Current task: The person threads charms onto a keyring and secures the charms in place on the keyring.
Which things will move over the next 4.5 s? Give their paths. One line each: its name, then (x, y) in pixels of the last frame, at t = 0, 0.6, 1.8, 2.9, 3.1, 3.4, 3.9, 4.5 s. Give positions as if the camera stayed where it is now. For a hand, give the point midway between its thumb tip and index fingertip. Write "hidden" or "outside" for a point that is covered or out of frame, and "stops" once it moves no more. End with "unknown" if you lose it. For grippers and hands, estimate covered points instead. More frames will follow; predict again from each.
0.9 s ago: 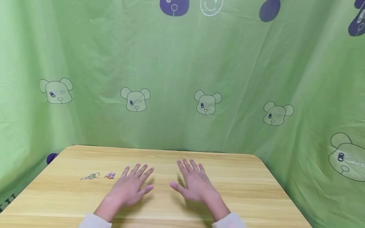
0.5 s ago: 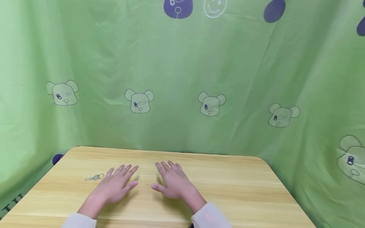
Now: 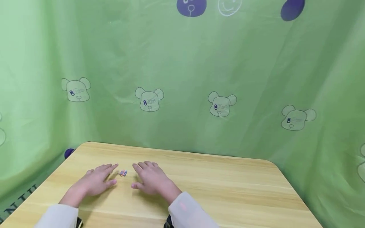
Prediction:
metal keyring with key: (106, 172) (106, 171) (107, 171) (119, 161) (125, 162) (144, 161) (171, 161) (179, 165)
left hand: (127, 171) (120, 170) (118, 170) (130, 155) (137, 154) (154, 153) (178, 153) (188, 157)
right hand: (142, 173) (127, 174) (130, 173) (139, 155) (147, 154) (162, 152) (183, 153) (190, 157)

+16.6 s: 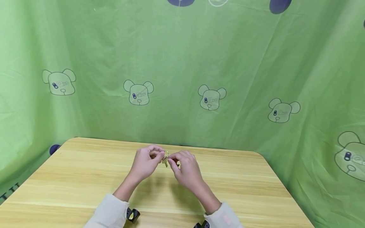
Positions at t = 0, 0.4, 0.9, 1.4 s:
metal keyring with key: (165, 160) (165, 161) (163, 167) (165, 186)
small pink charm: hidden hidden (176, 167) (174, 182)
left hand: (174, 152) (173, 153) (171, 162) (170, 180)
right hand: (177, 159) (177, 159) (179, 168) (180, 186)

